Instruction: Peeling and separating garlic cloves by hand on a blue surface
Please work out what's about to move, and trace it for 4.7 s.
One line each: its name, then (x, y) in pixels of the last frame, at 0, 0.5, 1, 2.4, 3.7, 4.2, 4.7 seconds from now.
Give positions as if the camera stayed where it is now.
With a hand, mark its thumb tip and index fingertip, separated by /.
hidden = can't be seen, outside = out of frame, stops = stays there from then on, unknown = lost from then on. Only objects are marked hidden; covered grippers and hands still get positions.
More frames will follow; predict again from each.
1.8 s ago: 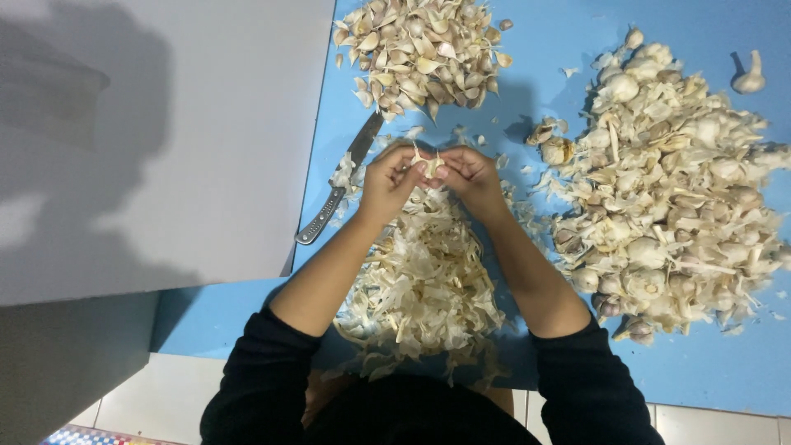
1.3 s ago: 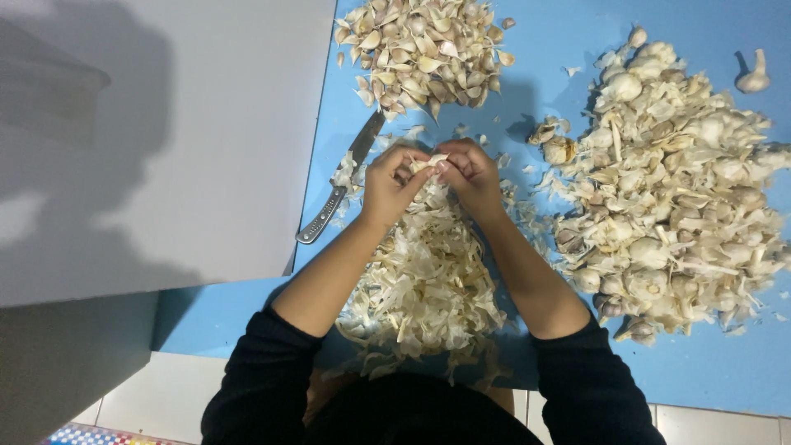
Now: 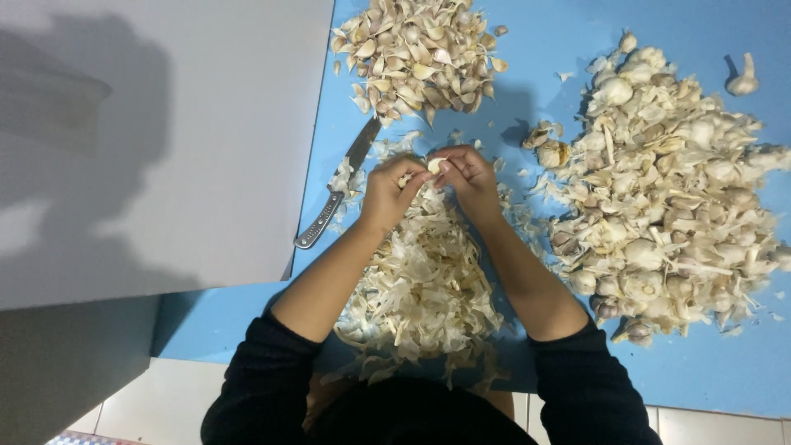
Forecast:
small cluster of garlic cloves: (407, 179) (409, 180) (405, 175) (386, 154) (414, 165) (424, 166) (426, 162)
garlic clove: (436, 164) (441, 169) (439, 166) (468, 141) hidden hidden hidden
left hand: (434, 172)/(432, 173) (437, 174)/(437, 177) (419, 166)/(425, 162) (392, 160)/(382, 134) (421, 168)/(421, 144) (426, 171)/(426, 154) (417, 164)/(421, 149)
right hand: (442, 161)/(438, 153) (451, 156)/(439, 157) (442, 164)/(439, 154) (464, 147)/(470, 139) (424, 164)/(427, 157) (426, 165)/(432, 156) (433, 157)/(430, 151)

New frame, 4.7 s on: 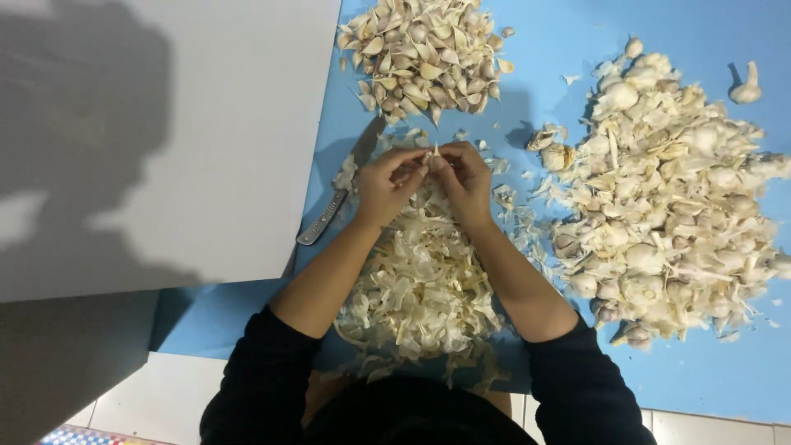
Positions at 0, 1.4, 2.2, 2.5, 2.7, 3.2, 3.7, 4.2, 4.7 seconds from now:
small cluster of garlic cloves: (433, 162) (424, 161) (423, 166) (424, 169) (418, 163) (416, 166) (404, 163) (393, 163) (423, 167)
garlic clove: hidden (445, 159) (452, 172) (455, 177) (455, 176) (452, 181) (474, 104) hidden hidden
left hand: (423, 163)/(428, 148) (418, 158)/(424, 148) (421, 165)/(421, 158) (421, 165)/(422, 161) (411, 158)/(412, 157) (418, 158)/(412, 157) (402, 153)/(411, 148) (408, 156)/(412, 153) (434, 176)/(426, 157)
right hand: (440, 157)/(436, 151) (446, 161)/(441, 149) (428, 167)/(430, 160) (422, 173)/(427, 166) (425, 170)/(429, 169) (422, 174)/(426, 158) (470, 105)/(469, 114) (477, 52)/(468, 36) (428, 158)/(407, 143)

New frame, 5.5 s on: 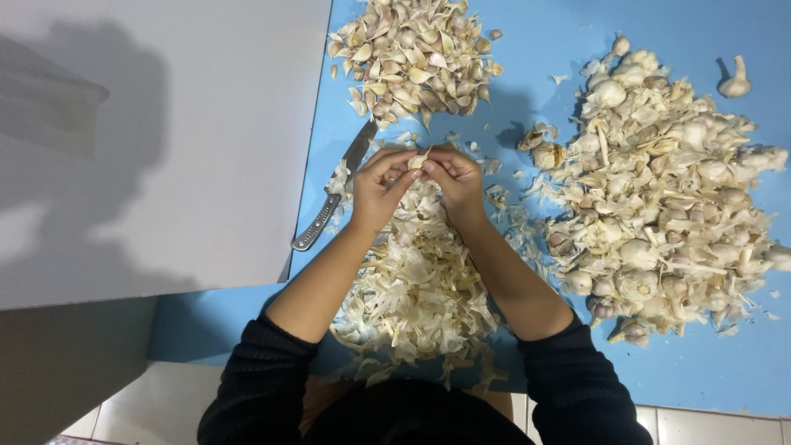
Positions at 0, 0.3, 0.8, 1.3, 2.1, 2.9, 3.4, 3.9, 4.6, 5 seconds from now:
left hand: (419, 169)/(416, 149) (419, 170)/(414, 149) (413, 166)/(412, 149) (408, 166)/(405, 156) (417, 168)/(416, 148) (415, 172)/(415, 161) (415, 174)/(413, 167) (416, 165)/(420, 153) (414, 170)/(414, 154) (412, 171)/(414, 156)
right hand: (426, 163)/(425, 157) (427, 161)/(425, 151) (417, 168)/(422, 153) (410, 175)/(418, 156) (425, 166)/(423, 152) (411, 174)/(415, 159) (411, 174)/(413, 164) (416, 166)/(416, 153) (412, 173)/(418, 165) (411, 174)/(419, 165)

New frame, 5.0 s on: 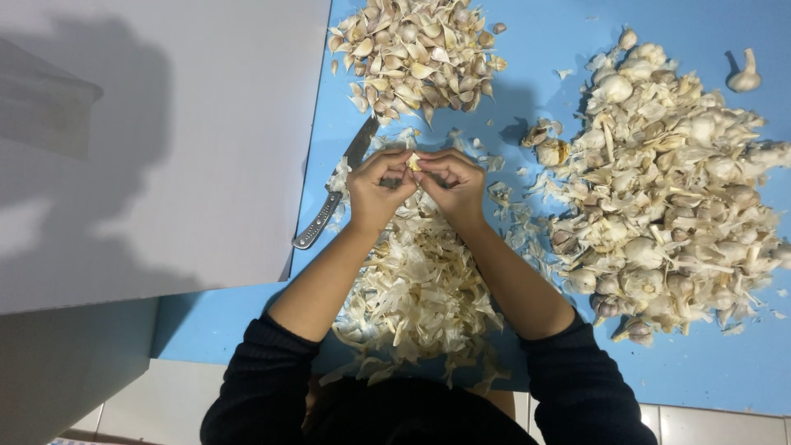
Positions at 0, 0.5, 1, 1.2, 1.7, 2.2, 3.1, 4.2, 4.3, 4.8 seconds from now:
small cluster of garlic cloves: (414, 162) (414, 162) (414, 157) (405, 156) (407, 163) (387, 173) (425, 166) stops
slender garlic clove: hidden (420, 161) (424, 158) (452, 154) (441, 162) (478, 19) hidden hidden hidden hidden
left hand: (413, 169)/(415, 154) (402, 168)/(411, 157) (415, 162)/(416, 148) (409, 158)/(410, 146) (412, 165)/(398, 141) (399, 165)/(404, 156) (418, 158)/(421, 149) (419, 163)/(420, 156) (418, 162)/(418, 159) (412, 161)/(413, 162)
right hand: (412, 172)/(420, 163) (428, 165)/(427, 159) (423, 164)/(429, 149) (452, 152)/(450, 151) (414, 157)/(416, 154) (475, 12)/(475, 5) (419, 172)/(424, 157) (426, 165)/(425, 152) (422, 167)/(424, 151) (421, 167)/(418, 162)

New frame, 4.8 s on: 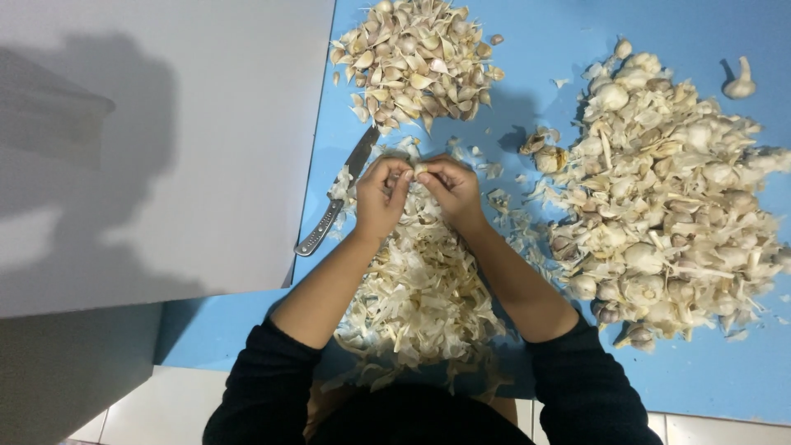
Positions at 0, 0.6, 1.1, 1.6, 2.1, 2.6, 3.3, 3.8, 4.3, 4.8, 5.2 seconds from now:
small cluster of garlic cloves: (419, 169) (419, 169) (414, 167) (401, 180) (406, 181) (407, 183) (405, 177) (413, 177) (400, 158) hidden hidden
left hand: (410, 169)/(412, 170) (414, 169)/(422, 159) (406, 166)/(410, 153) (423, 181)/(417, 177) (420, 182)/(415, 178) (418, 182)/(418, 182) (416, 180)/(413, 170) (425, 177)/(425, 169) (389, 164)/(392, 139) (394, 166)/(402, 154) (430, 165)/(446, 159)
right hand: (419, 175)/(417, 169) (421, 175)/(423, 165) (429, 168)/(434, 160) (416, 175)/(418, 175) (421, 174)/(420, 174) (421, 178)/(427, 174) (433, 163)/(432, 157) (422, 171)/(425, 163) (407, 165)/(413, 153) (468, 45)/(454, 44) (533, 166)/(530, 149)

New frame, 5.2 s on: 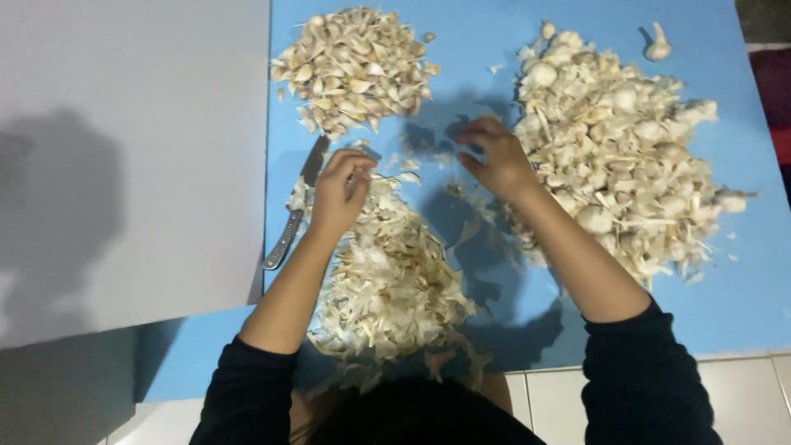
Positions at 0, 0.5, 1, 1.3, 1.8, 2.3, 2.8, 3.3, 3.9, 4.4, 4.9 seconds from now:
whole white garlic bulb: hidden hidden (597, 243) (600, 247) (595, 231) (424, 169) (344, 154) (362, 166) (359, 170) stops
left hand: (364, 173)/(376, 165) (525, 207)/(536, 193) (600, 261)/(595, 227) (592, 262)/(597, 235) (576, 239)/(610, 213) (429, 173)/(426, 148) (340, 154)/(335, 139) (359, 178)/(360, 152) (360, 181)/(348, 160) (365, 183)/(353, 155) (368, 180)/(356, 161)
right hand: (462, 156)/(455, 141) (569, 206)/(566, 185) (589, 253)/(604, 226) (596, 253)/(611, 228) (593, 246)/(630, 192) (437, 178)/(450, 158) (386, 240)/(377, 238) (369, 167)/(370, 148) (363, 175)/(358, 151) stops

